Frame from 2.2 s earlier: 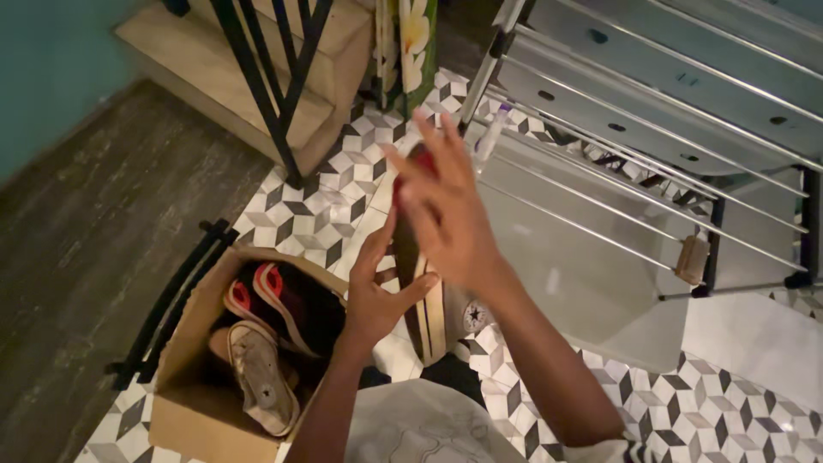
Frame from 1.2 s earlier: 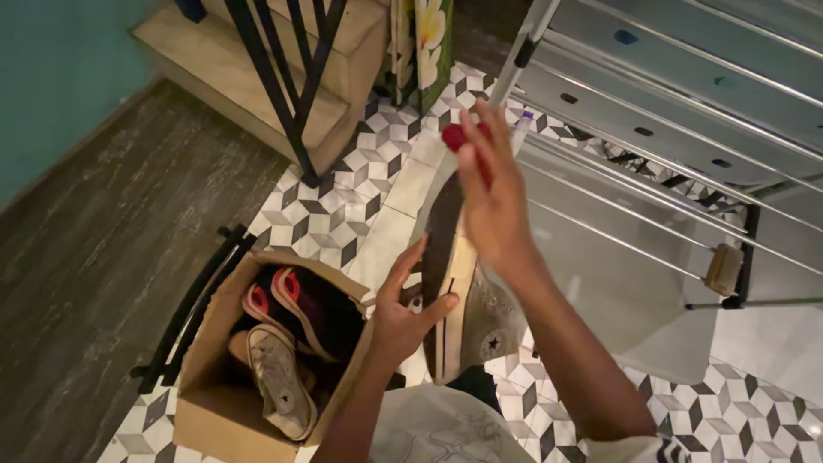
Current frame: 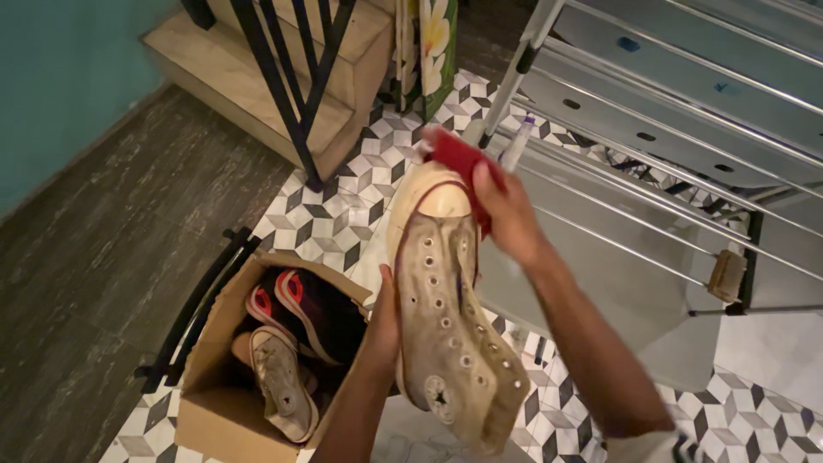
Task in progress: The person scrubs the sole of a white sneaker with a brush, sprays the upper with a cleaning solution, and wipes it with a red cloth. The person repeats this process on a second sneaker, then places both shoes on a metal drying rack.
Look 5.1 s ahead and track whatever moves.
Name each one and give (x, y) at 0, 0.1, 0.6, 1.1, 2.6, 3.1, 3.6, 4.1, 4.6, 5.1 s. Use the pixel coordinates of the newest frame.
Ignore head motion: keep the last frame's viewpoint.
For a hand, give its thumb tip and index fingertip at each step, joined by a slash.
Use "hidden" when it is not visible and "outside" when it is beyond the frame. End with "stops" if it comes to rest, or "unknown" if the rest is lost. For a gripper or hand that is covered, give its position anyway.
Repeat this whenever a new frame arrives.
dirty white high-top sneaker: (444, 309) (436, 303) (411, 303) (381, 290) (373, 255) (332, 237) (336, 238) (326, 209) (308, 194) (396, 187)
red cloth: (463, 167) (468, 192) (426, 189) (420, 201) (428, 213) (403, 269) (428, 273) (429, 263) (423, 273) (513, 198)
left hand: (382, 273)/(428, 268) (372, 267)/(420, 265) (362, 265)/(415, 260) (337, 276)/(389, 262) (318, 257)/(365, 231) (290, 257)/(338, 220) (305, 257)/(351, 220) (271, 238)/(303, 186) (275, 253)/(285, 196) (396, 248)/(361, 214)
right hand: (476, 163)/(443, 142) (470, 208)/(454, 157) (418, 209)/(408, 160) (432, 234)/(425, 178) (422, 228)/(429, 175) (399, 238)/(390, 190) (431, 228)/(418, 199) (450, 261)/(435, 216) (458, 270)/(439, 231) (526, 188)/(515, 157)

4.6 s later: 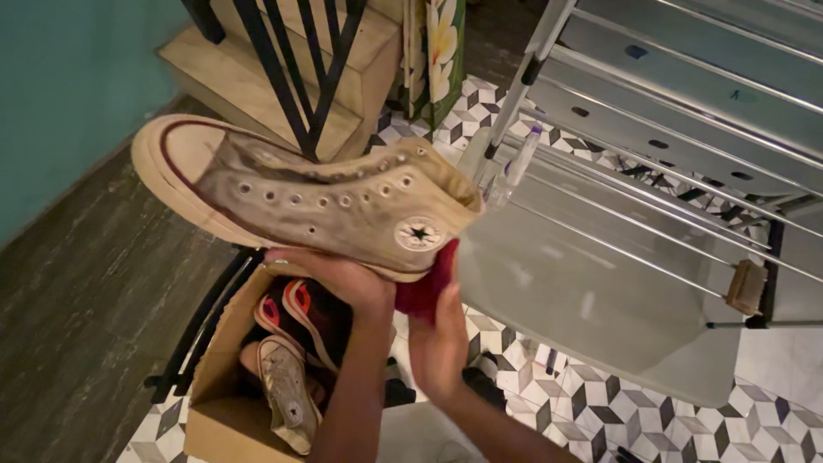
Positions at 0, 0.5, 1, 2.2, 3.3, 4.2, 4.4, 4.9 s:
dirty white high-top sneaker: (315, 206) (401, 198) (433, 209) (410, 184) (391, 200) (389, 213) (385, 209) (359, 214)
red cloth: (428, 284) (519, 208) (540, 187) (436, 203) (422, 213) (417, 232) (444, 207) (513, 212)
left hand: (282, 264)/(294, 208) (401, 259)/(367, 225) (402, 272)/(375, 240) (376, 238)/(349, 218) (371, 241)/(335, 228) (361, 254)/(329, 239) (365, 261)/(327, 249) (389, 245)/(301, 206)
right hand: (464, 281)/(445, 242) (532, 198)/(521, 167) (549, 179)/(548, 158) (427, 227)/(433, 184) (408, 244)/(399, 212) (423, 244)/(405, 222) (443, 238)/(423, 217) (516, 221)/(537, 190)

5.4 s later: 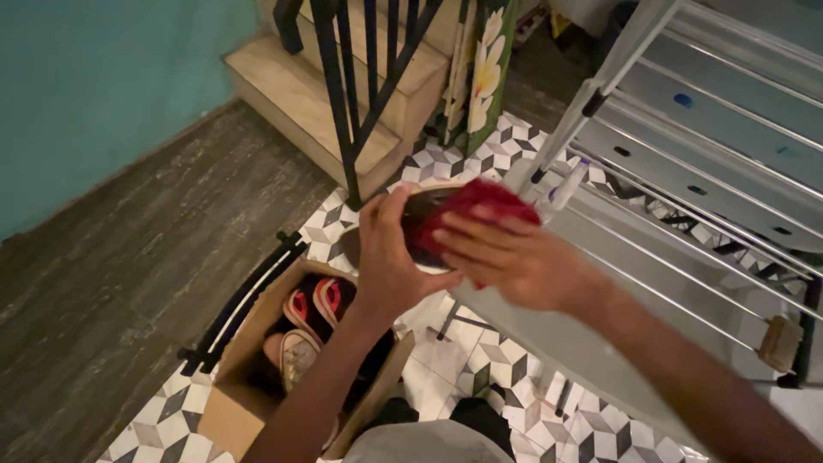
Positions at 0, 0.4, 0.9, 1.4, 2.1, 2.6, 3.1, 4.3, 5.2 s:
dirty white high-top sneaker: (431, 229) (429, 241) (418, 267) (414, 270) (421, 222) (425, 228) (443, 173) (455, 230) (416, 266)
red cloth: (481, 224) (480, 231) (489, 215) (478, 204) (543, 236) (479, 237) (497, 223) hidden (440, 243)
left hand: (465, 272)/(408, 184) (479, 286)/(441, 199) (483, 291)/(432, 212) (473, 296)/(417, 222) (405, 211)/(362, 187) (393, 204)/(384, 208) (439, 282)/(415, 233) (381, 180)/(345, 131) (418, 156)/(414, 157)
right hand: (474, 272)/(446, 248) (488, 294)/(452, 279) (487, 262)/(448, 241) (487, 242)/(457, 210) (565, 260)/(554, 216) (467, 284)/(452, 240) (457, 276)/(499, 196) (500, 314)/(495, 236) (441, 284)/(440, 242)

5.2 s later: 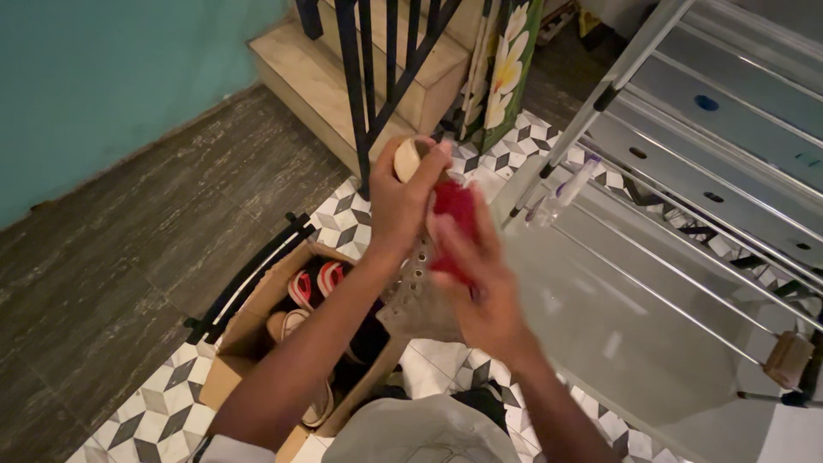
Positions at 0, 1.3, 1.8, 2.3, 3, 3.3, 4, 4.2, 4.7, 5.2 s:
dirty white high-top sneaker: (431, 251) (409, 204) (414, 220) (449, 272) (484, 267) (470, 262) (432, 318) (430, 320) (420, 270) (437, 274)
red cloth: (455, 229) (463, 240) (478, 271) (493, 302) (524, 301) (520, 277) (507, 290) (500, 280) (514, 281) (528, 281)
left hand: (438, 143)/(434, 145) (386, 158)/(392, 130) (360, 160)/(399, 129) (448, 169)/(458, 172) (461, 285)/(463, 279) (455, 306)/(460, 282) (422, 334)/(430, 316) (416, 310)/(428, 302) (440, 276)/(461, 259) (439, 249)/(461, 239)
right hand: (454, 270)/(455, 227) (461, 281)/(461, 243) (501, 266)/(481, 241) (460, 333)/(491, 264) (502, 296)/(524, 279) (505, 279)/(536, 249) (502, 305)/(503, 284) (513, 274)/(508, 276) (508, 271)/(505, 260) (540, 298)/(521, 273)

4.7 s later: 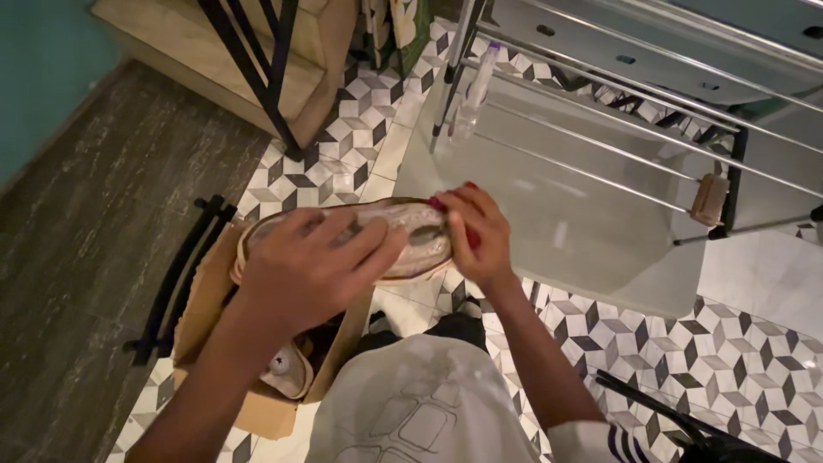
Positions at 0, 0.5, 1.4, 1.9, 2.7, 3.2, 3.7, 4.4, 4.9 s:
dirty white high-top sneaker: (354, 240) (370, 245) (391, 229) (437, 173) (422, 295) (430, 265) (449, 244) (521, 246) (520, 230)
red cloth: (460, 219) (473, 219) (494, 209) (477, 202) (484, 232) (489, 249) (568, 305) (562, 312) (590, 312)
left hand: (372, 249)/(390, 225) (363, 219)/(385, 201) (403, 207)/(426, 191) (394, 194)/(420, 166) (448, 264)/(454, 249) (383, 204)/(396, 182) (460, 232)/(460, 219) (556, 264)/(561, 250) (600, 275)/(594, 257)
right hand: (452, 210)/(447, 197) (488, 236)/(464, 211) (518, 185)/(492, 185) (474, 227)/(497, 190) (449, 242)/(422, 246) (503, 244)/(467, 232) (596, 297)/(568, 272) (575, 313)/(571, 299) (609, 312)/(601, 300)

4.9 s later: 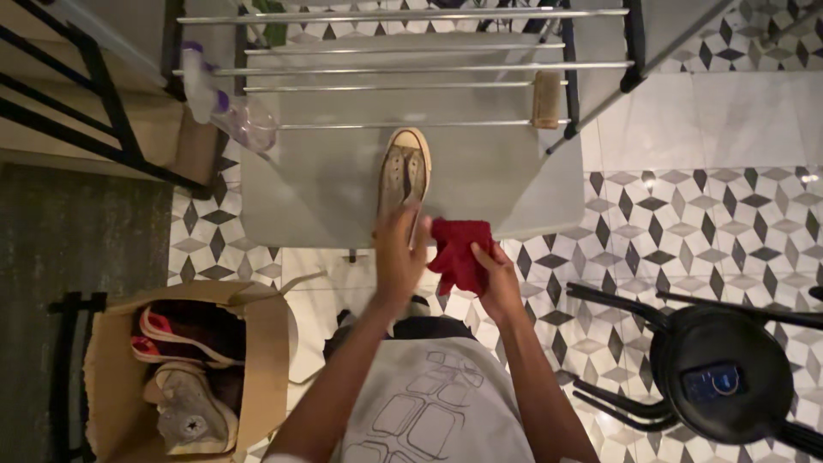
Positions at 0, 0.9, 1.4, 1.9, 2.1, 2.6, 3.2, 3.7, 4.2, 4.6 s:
red cloth: (460, 255) (439, 240) (431, 245) (412, 248) (408, 245) (406, 243) (434, 246) (418, 256) (420, 255) (427, 272)
left hand: (427, 221)/(417, 204) (411, 252)/(403, 231) (401, 245)/(407, 228) (400, 236)/(402, 228) (396, 237)/(400, 229) (393, 235)/(401, 229) (397, 233)/(416, 225) (408, 246)/(416, 218) (404, 248)/(416, 228) (415, 267)/(425, 242)
right hand: (475, 248)/(471, 236) (477, 239)/(474, 229) (446, 248)/(446, 227) (429, 227)/(427, 222) (429, 217)/(427, 218) (430, 226)/(434, 216) (437, 241)/(454, 227) (417, 268)/(414, 256) (420, 236)/(431, 223) (430, 283)/(428, 270)

